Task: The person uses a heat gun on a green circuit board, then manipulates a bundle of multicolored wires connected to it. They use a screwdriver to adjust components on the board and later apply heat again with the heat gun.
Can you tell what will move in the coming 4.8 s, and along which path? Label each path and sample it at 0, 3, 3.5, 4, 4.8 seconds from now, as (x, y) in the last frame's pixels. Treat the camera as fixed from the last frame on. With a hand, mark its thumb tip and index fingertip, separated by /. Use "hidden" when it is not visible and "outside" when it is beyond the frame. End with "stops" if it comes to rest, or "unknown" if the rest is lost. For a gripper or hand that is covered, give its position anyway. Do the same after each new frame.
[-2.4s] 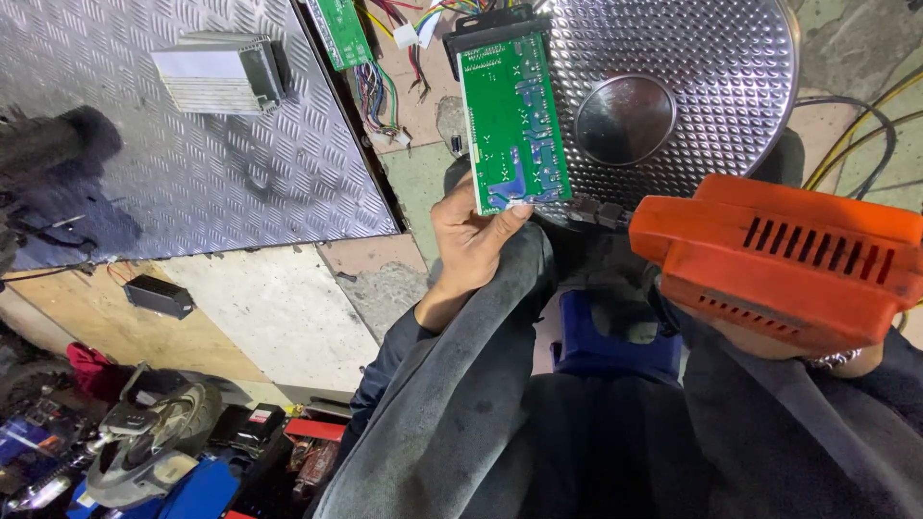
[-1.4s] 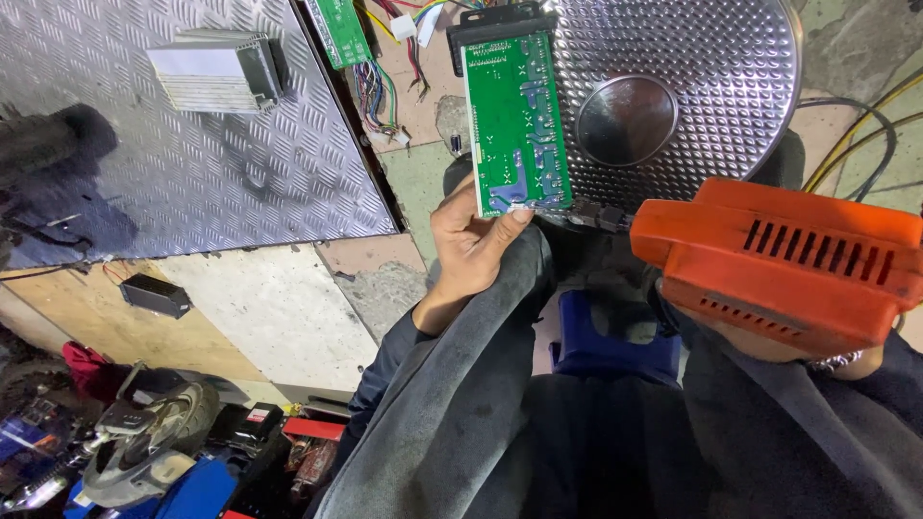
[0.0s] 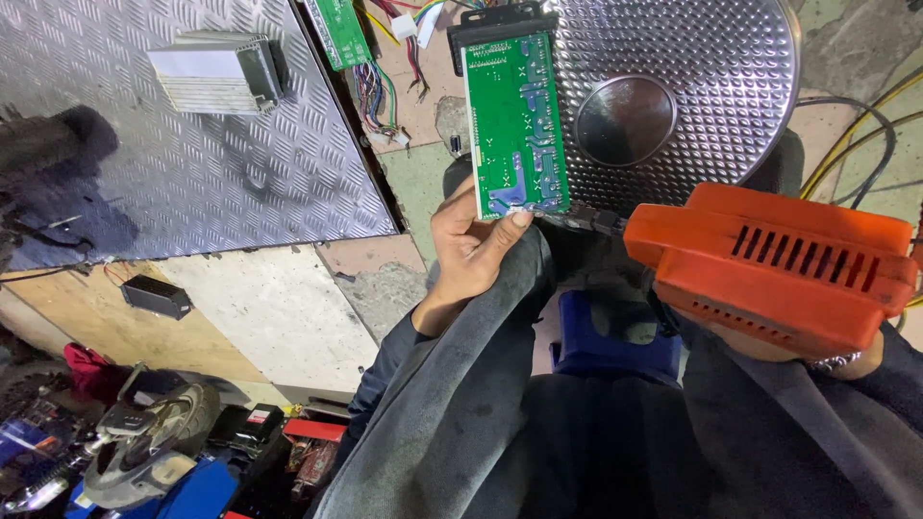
orange soldering gun: (772, 270) (766, 273) (770, 271) (828, 231) (596, 70)
large green circuit board with wire harness and black end cap: (515, 124) (511, 128) (513, 126) (512, 129) (465, 148)
left hand: (525, 212)/(525, 190) (523, 215)/(524, 193) (526, 215)/(527, 193) (551, 234)/(552, 224) (545, 244)/(556, 231)
right hand: (831, 344)/(762, 215) (708, 225)/(711, 290) (760, 257)/(790, 293) (817, 253)/(761, 219) (477, 177)/(488, 142)

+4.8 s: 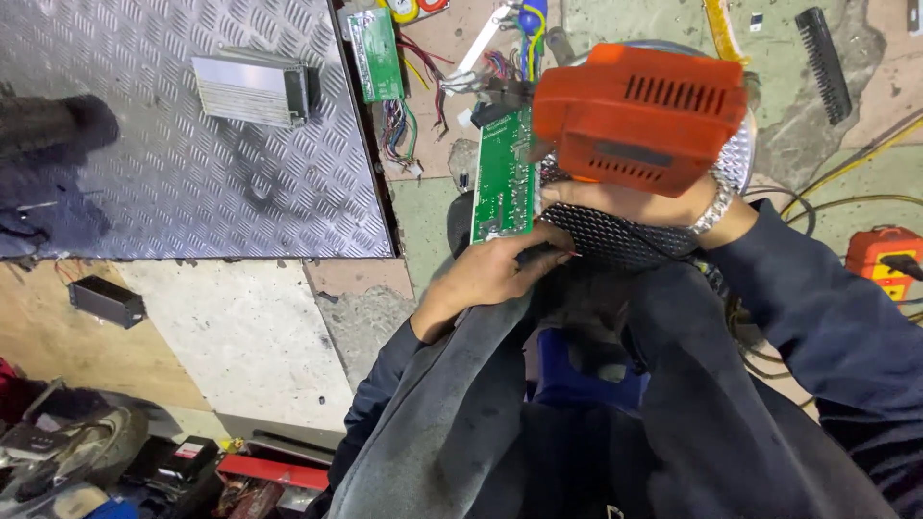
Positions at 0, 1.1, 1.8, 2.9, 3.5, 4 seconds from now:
orange soldering gun: (637, 118) (647, 171) outside stops
large green circuit board with wire harness and black end cap: (505, 173) (463, 192) (431, 377) (443, 503) (455, 442) (421, 426)
thick red wire: hidden (484, 208) outside outside outside (592, 398)
left hand: (564, 260)/(574, 250) (476, 193)/(451, 145) (457, 491)/(459, 450) outside/(458, 514) outside outside/(495, 508)
right hand: (526, 191)/(532, 167) (683, 191)/(698, 134) (686, 497)/(611, 468) outside (752, 490)/(753, 506) outside/(905, 474)

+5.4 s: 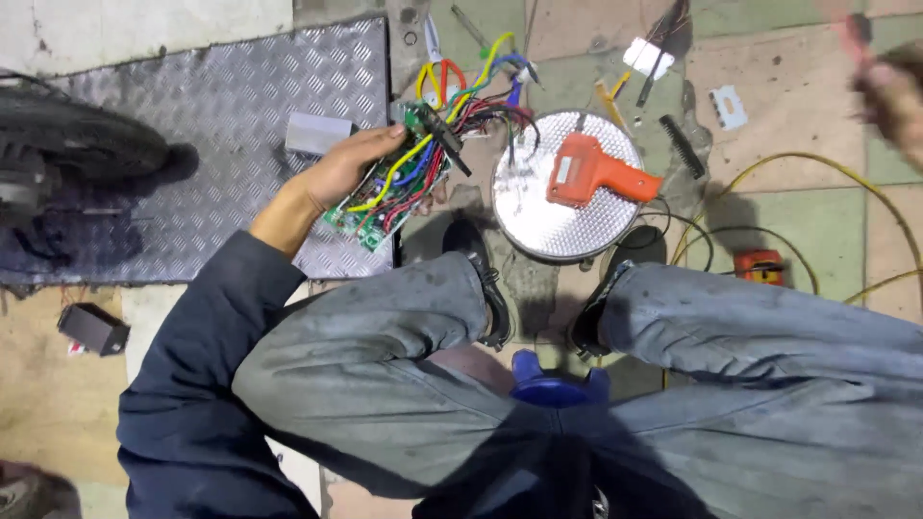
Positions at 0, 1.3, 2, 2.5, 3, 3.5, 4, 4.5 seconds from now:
large green circuit board with wire harness and black end cap: (389, 185) (443, 202) stops
thick red wire: (857, 36) (498, 55) (556, 96) (581, 115) (585, 136) (529, 64) (509, 74) (508, 76)
left hand: (394, 139)/(412, 136) outside (506, 6)/outside (528, 23)/(539, 6) (547, 33)/(557, 17) (476, 1)/(499, 2) outside/(454, 4) outside
right hand: (852, 69)/(847, 77) (572, 140)/(558, 137) (558, 54)/(546, 66) (560, 46)/(557, 76) (559, 47)/(556, 71) (536, 60)/(533, 93) (554, 115)/(571, 148) (602, 167)/(593, 188)

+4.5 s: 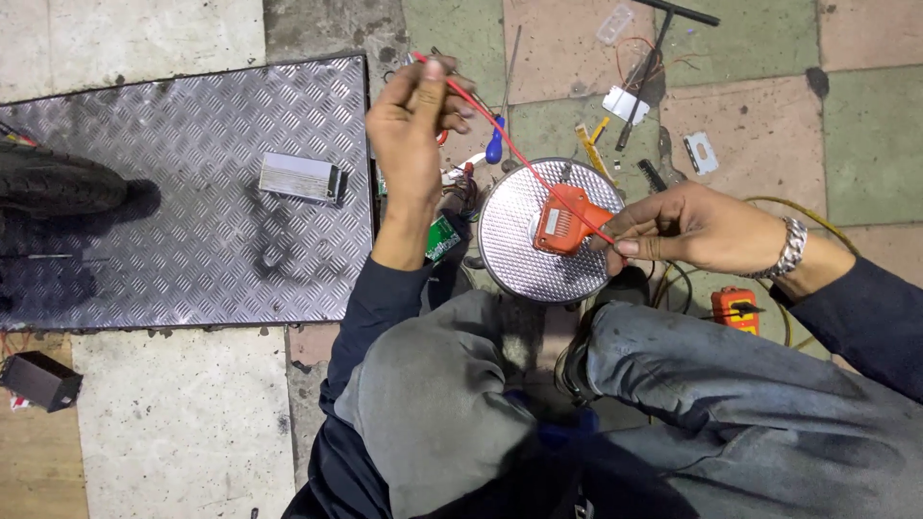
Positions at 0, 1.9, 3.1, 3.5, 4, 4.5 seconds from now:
thick red wire: (516, 151) (400, 174) (367, 194) (291, 207) stops
bunch of loose blue and green wires: hidden hidden (378, 198) (296, 210) stops
right hand: (617, 252)/(606, 269) (433, 220)/(434, 207) (419, 245)/(403, 231) (430, 273)/(427, 253) (451, 277)/(449, 258) (431, 215)/(437, 206)

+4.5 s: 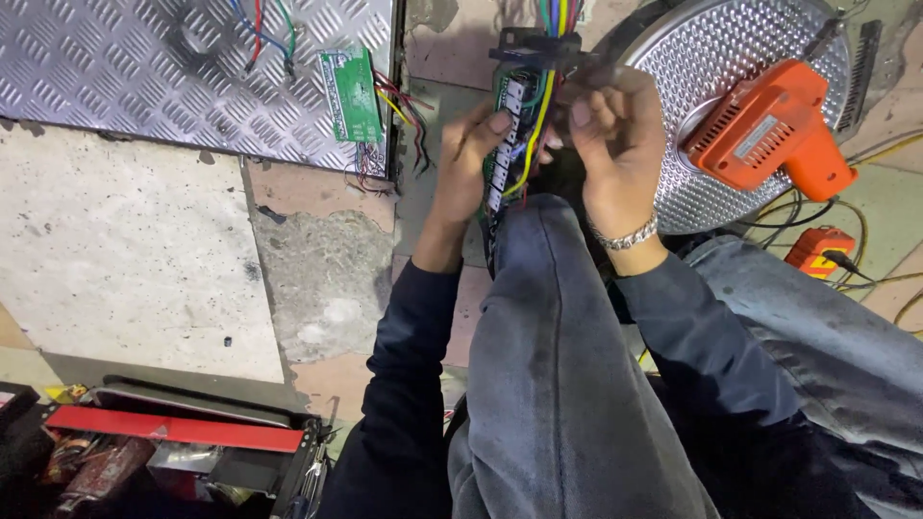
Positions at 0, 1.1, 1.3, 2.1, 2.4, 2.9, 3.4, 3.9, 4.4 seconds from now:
large green circuit board with wire harness and black end cap: (519, 137) (524, 147) (528, 148) (531, 168) (530, 178) (538, 175) (541, 164) (534, 162) (534, 148)
left hand: (511, 114)/(539, 113) (504, 147)/(505, 116) (498, 134)/(507, 112) (497, 138)/(571, 161) (490, 142)/(568, 183) (515, 158)/(524, 177) (489, 159)/(497, 160) (529, 136)/(523, 125) (500, 135)/(495, 75)
right hand: (578, 108)/(586, 81) (540, 142)/(553, 123) (530, 141)/(556, 142) (569, 99)/(593, 58) (563, 98)/(597, 68) (588, 125)/(611, 100) (573, 151)/(611, 121) (560, 173)/(586, 153) (556, 146)/(581, 115)

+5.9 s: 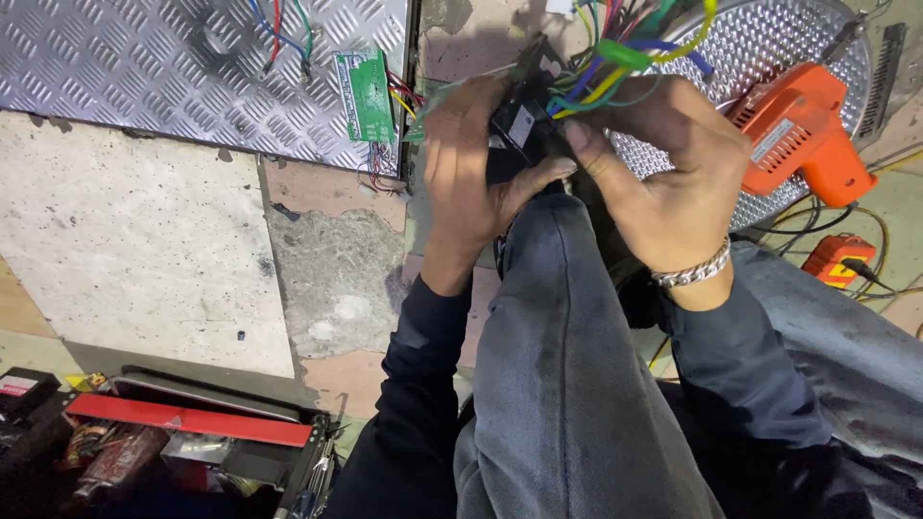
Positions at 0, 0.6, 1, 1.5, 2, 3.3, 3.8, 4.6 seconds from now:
large green circuit board with wire harness and black end cap: (505, 127) (467, 117) (474, 117) (518, 135) (518, 127) (514, 175) (525, 155) (562, 167)
left hand: (568, 165)/(501, 83) (585, 180)/(525, 99) (587, 168)/(527, 89) (575, 150)/(525, 77) (550, 94)/(529, 71) (513, 68)/(513, 114) (520, 92)/(529, 60) (546, 24)/(554, 21)
right hand: (571, 122)/(589, 117) (582, 119)/(587, 141) (578, 107)/(579, 123) (590, 79)/(593, 102) (579, 80)/(577, 79) (574, 89)/(583, 70) (563, 105)/(574, 75) (575, 106)/(570, 57)

